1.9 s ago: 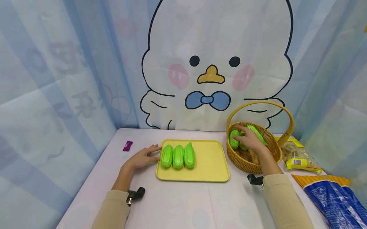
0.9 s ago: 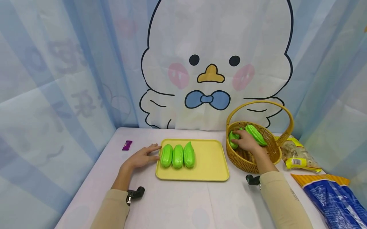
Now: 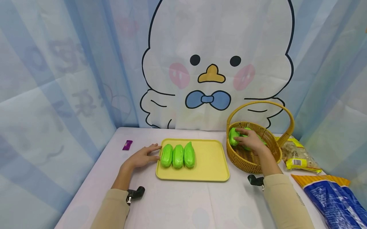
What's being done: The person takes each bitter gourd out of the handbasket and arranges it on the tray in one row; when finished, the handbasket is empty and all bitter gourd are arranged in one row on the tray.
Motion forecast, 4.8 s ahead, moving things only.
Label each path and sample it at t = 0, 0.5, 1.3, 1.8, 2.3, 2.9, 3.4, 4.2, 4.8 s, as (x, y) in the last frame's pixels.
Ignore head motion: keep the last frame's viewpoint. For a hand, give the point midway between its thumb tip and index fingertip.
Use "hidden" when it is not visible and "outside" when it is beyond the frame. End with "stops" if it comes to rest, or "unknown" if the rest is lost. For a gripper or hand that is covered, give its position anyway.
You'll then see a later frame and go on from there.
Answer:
green bitter gourd: (233, 137) (233, 137) (236, 133) (237, 134) (231, 137) (216, 139) (209, 142) (202, 153) (201, 154)
right hand: (235, 133) (233, 132) (236, 128) (237, 129) (233, 137) (217, 138) (208, 140) (201, 150) (200, 150)

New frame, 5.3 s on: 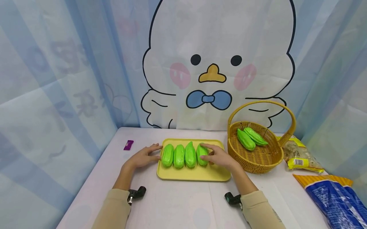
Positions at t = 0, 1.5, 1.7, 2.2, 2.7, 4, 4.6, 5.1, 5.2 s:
right hand: (201, 150) (203, 147) (206, 143) (220, 136) (232, 135) (242, 135) (242, 139) stops

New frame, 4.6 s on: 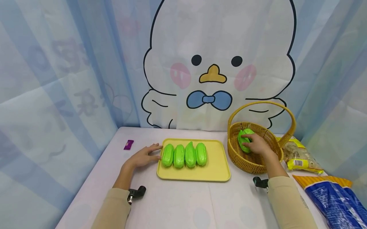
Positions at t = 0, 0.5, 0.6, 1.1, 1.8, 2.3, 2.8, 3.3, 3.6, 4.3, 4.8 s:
green bitter gourd: (244, 141) (244, 142) (244, 141) (244, 137) (241, 135) (234, 141) (224, 143) (218, 145) (215, 147) (213, 152) (212, 154)
right hand: (242, 139) (241, 140) (242, 141) (241, 135) (239, 134) (233, 141) (222, 144) (215, 145) (213, 147) (211, 151) (210, 153)

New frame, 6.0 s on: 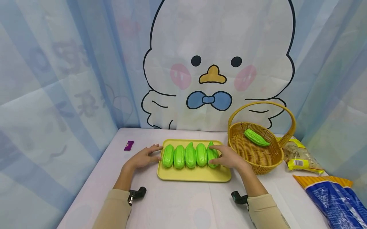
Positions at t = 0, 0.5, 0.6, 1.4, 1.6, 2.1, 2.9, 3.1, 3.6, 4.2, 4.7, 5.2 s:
right hand: (209, 154) (213, 148) (214, 146) (244, 130) (253, 129) (251, 131) (251, 134) (251, 135) (251, 136) (248, 137) (247, 138) (246, 134)

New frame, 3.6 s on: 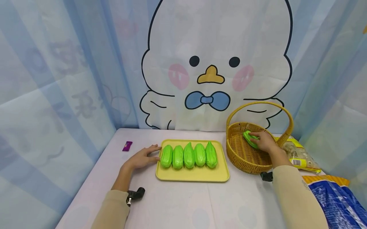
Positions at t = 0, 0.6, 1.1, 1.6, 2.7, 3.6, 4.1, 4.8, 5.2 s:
green bitter gourd: (252, 140) (251, 142) (251, 143) (251, 141) (239, 140) (230, 146) (222, 151) (221, 154) (221, 155)
right hand: (249, 136) (247, 137) (245, 138) (245, 134) (235, 134) (226, 140) (217, 145) stops

